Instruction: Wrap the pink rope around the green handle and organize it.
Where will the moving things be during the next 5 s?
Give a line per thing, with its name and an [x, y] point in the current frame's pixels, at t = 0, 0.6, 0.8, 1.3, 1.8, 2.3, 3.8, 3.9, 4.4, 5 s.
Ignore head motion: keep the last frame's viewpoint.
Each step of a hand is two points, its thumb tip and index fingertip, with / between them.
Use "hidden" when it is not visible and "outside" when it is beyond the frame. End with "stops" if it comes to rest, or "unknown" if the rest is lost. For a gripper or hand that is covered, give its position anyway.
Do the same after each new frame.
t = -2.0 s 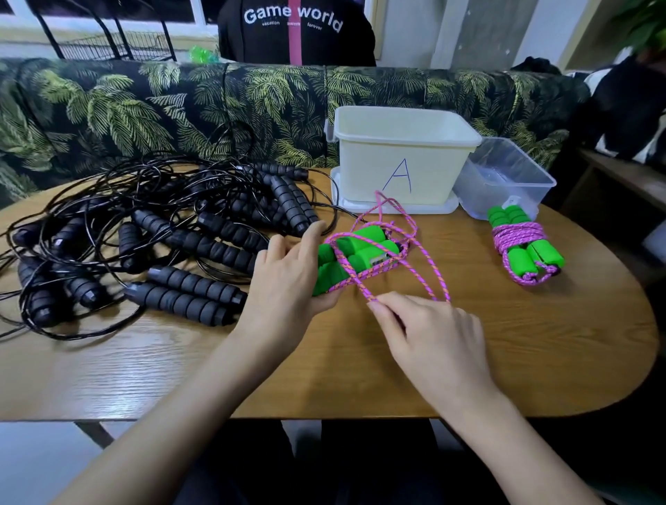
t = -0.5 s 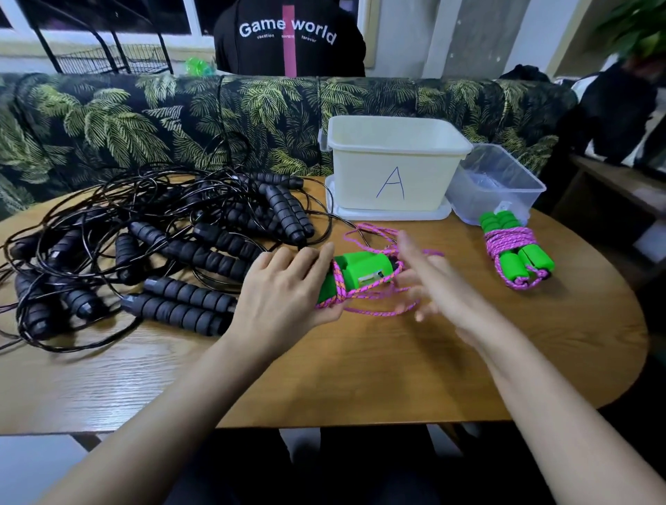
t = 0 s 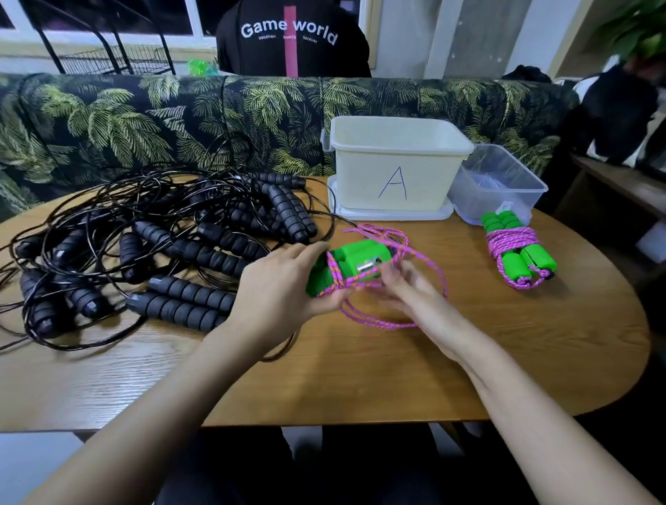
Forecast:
pink jump rope with green handles: [338, 268] [324, 275] [332, 289] [333, 231] [323, 229] [365, 302] [305, 221] [321, 218] [279, 200] [334, 272]
left hand: [352, 287]/[327, 245] [330, 297]/[323, 243] [337, 314]/[331, 258] [347, 255]/[319, 212] [345, 244]/[320, 216] [375, 333]/[365, 251] [324, 239]/[280, 209] [341, 236]/[300, 202] [296, 219]/[266, 180] [341, 299]/[310, 250]
right hand: [373, 264]/[367, 262] [449, 251]/[433, 254] [449, 239]/[429, 227] [366, 261]/[369, 262] [345, 303]/[355, 319] [375, 266]/[392, 284] [387, 287]/[384, 280] [359, 276]/[363, 251] [389, 281]/[397, 310] [372, 217]/[396, 233]

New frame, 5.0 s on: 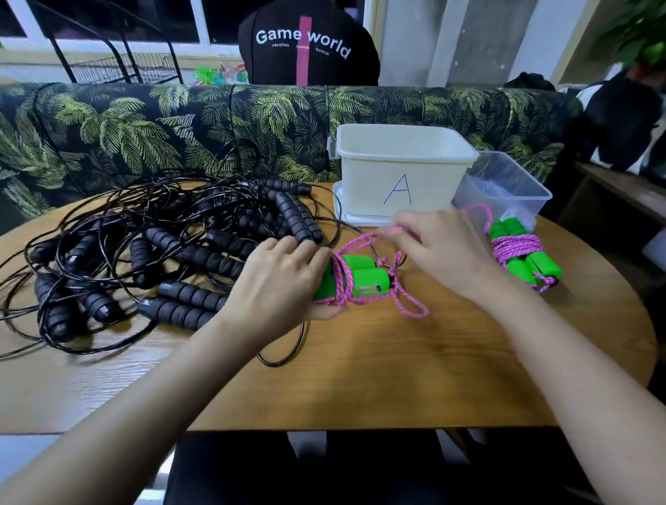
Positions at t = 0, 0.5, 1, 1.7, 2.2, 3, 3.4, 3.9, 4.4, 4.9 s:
pink jump rope with green handles: [341, 279] [342, 253] [348, 266] [356, 297] [363, 241] [357, 232] [355, 238] [385, 221] [395, 236] [377, 255]
left hand: [348, 305]/[318, 257] [366, 288]/[318, 241] [376, 299]/[326, 260] [343, 282]/[331, 271] [357, 248]/[349, 259] [344, 235]/[347, 224] [358, 249]/[344, 227] [369, 268]/[366, 277] [308, 259]/[294, 262] [363, 242]/[351, 247]
right hand: [380, 226]/[403, 241] [364, 283]/[360, 303] [358, 279]/[394, 296] [359, 309]/[350, 290] [372, 244]/[369, 253] [370, 234]/[358, 235] [337, 266]/[358, 210] [381, 248]/[379, 197] [395, 281]/[381, 231] [366, 269]/[376, 221]

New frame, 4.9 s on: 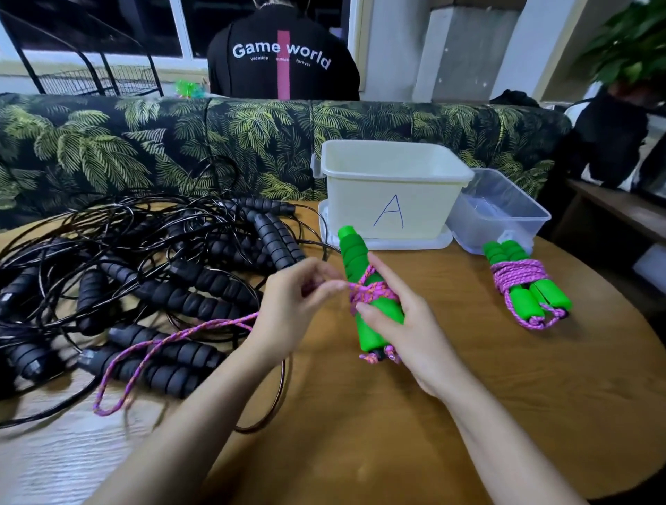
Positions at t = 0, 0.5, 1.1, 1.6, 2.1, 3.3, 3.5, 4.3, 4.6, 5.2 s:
pink jump rope with green handles: [368, 292] [341, 284] [350, 301] [337, 285] [351, 285] [339, 284] [332, 287] [343, 283] stops
left hand: [352, 278]/[339, 282] [338, 271]/[343, 272] [353, 294]/[354, 269] [330, 286]/[331, 265] [337, 289]/[335, 259] [325, 277]/[320, 265] [333, 278]/[314, 268] [333, 282]/[311, 249] [330, 280]/[329, 264] [317, 275]/[323, 260]
right hand: [356, 308]/[367, 252] [350, 283]/[355, 250] [354, 240]/[339, 244] [319, 307]/[347, 258] [330, 313]/[363, 259] [339, 296]/[355, 256] [349, 296]/[348, 259] [333, 308]/[353, 255] [328, 310]/[352, 258] [348, 287]/[354, 258]

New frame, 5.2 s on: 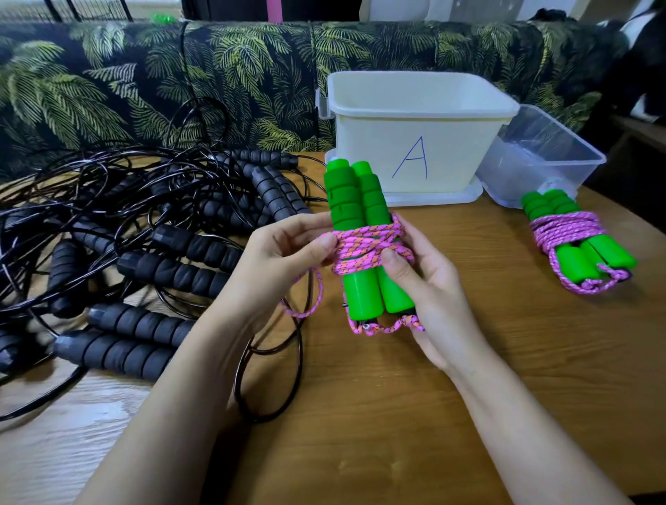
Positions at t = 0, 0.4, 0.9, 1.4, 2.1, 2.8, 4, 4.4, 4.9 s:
pink jump rope with green handles: [366, 246] [356, 255] [360, 247] [355, 259] [378, 325] [370, 356] [360, 348] stops
left hand: [334, 239]/[340, 220] [357, 247]/[340, 231] [352, 241]/[328, 209] [340, 238]/[338, 220] [403, 367]/[374, 275] [349, 372]/[374, 306] [363, 365]/[383, 344] [371, 371]/[392, 340] [371, 344]/[375, 327]
right hand: [374, 253]/[378, 216] [360, 268]/[372, 219] [345, 286]/[373, 217] [362, 270]/[379, 216] [387, 313]/[387, 291] [423, 326]/[421, 306] [415, 340]/[405, 327] [396, 343]/[399, 337] [385, 333]/[383, 329]

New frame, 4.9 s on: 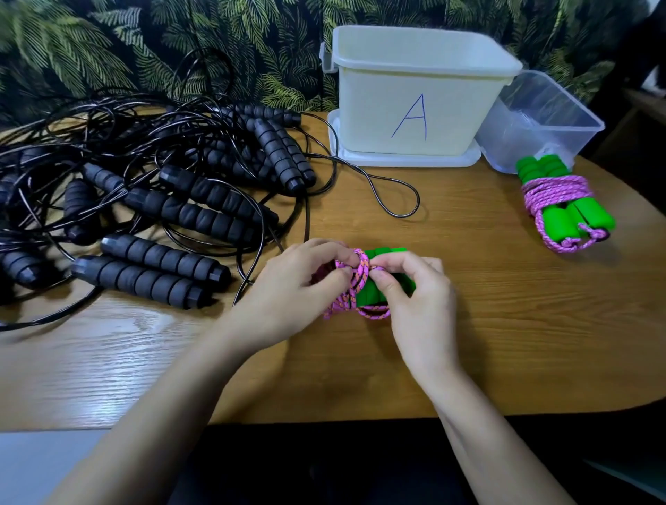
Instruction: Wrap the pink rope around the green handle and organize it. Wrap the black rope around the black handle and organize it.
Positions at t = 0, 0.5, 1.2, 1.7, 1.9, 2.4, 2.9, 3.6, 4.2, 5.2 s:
pink jump rope with green handles: [349, 283] [338, 286] [384, 250] [471, 179] [493, 187] [510, 188] [519, 196] stops
black jump rope with black handles: [283, 154] [283, 154] [283, 154] [283, 154] [283, 154] [283, 154] [283, 154] [301, 127] [366, 226] [362, 275]
left hand: [356, 273]/[362, 264] [333, 263]/[318, 268] [344, 235]/[340, 221] [422, 185]/[431, 209] [381, 197]/[369, 196] [366, 214]/[366, 207] [325, 198]/[326, 187] [256, 198]/[246, 199] [360, 258]/[367, 186] [364, 300]/[361, 233]
right hand: [371, 271]/[368, 263] [350, 324]/[357, 250] [455, 199]/[433, 234] [433, 181]/[491, 150] [474, 207]/[522, 157] [496, 207]/[536, 166] [415, 200]/[433, 157] [298, 154]/[315, 133] [385, 296]/[386, 286] [421, 279]/[424, 285]

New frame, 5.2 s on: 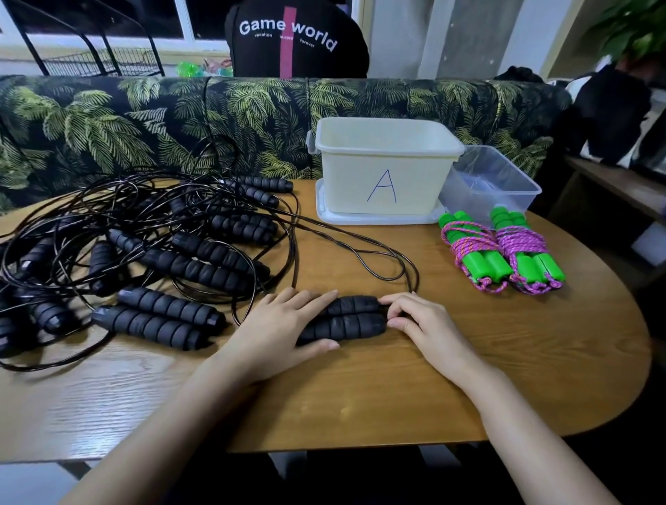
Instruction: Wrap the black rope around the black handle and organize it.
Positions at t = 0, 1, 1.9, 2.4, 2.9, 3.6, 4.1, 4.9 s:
black jump rope with black handles: [338, 319] [342, 294] [347, 291] [345, 293] [327, 298] [328, 306] [330, 289] [305, 247]
left hand: [337, 340]/[336, 283] [333, 309]/[343, 287] [341, 309]/[344, 289] [334, 328]/[344, 286] [337, 320]/[342, 297] [315, 333]/[332, 300] [318, 315]/[323, 279] [296, 274]/[297, 238]
right hand: [391, 321]/[393, 327] [419, 306]/[426, 305] [322, 365]/[341, 374] [321, 367]/[335, 361] [328, 288]/[333, 292] [384, 242]/[376, 236] [403, 320]/[407, 321] [339, 366]/[356, 370]

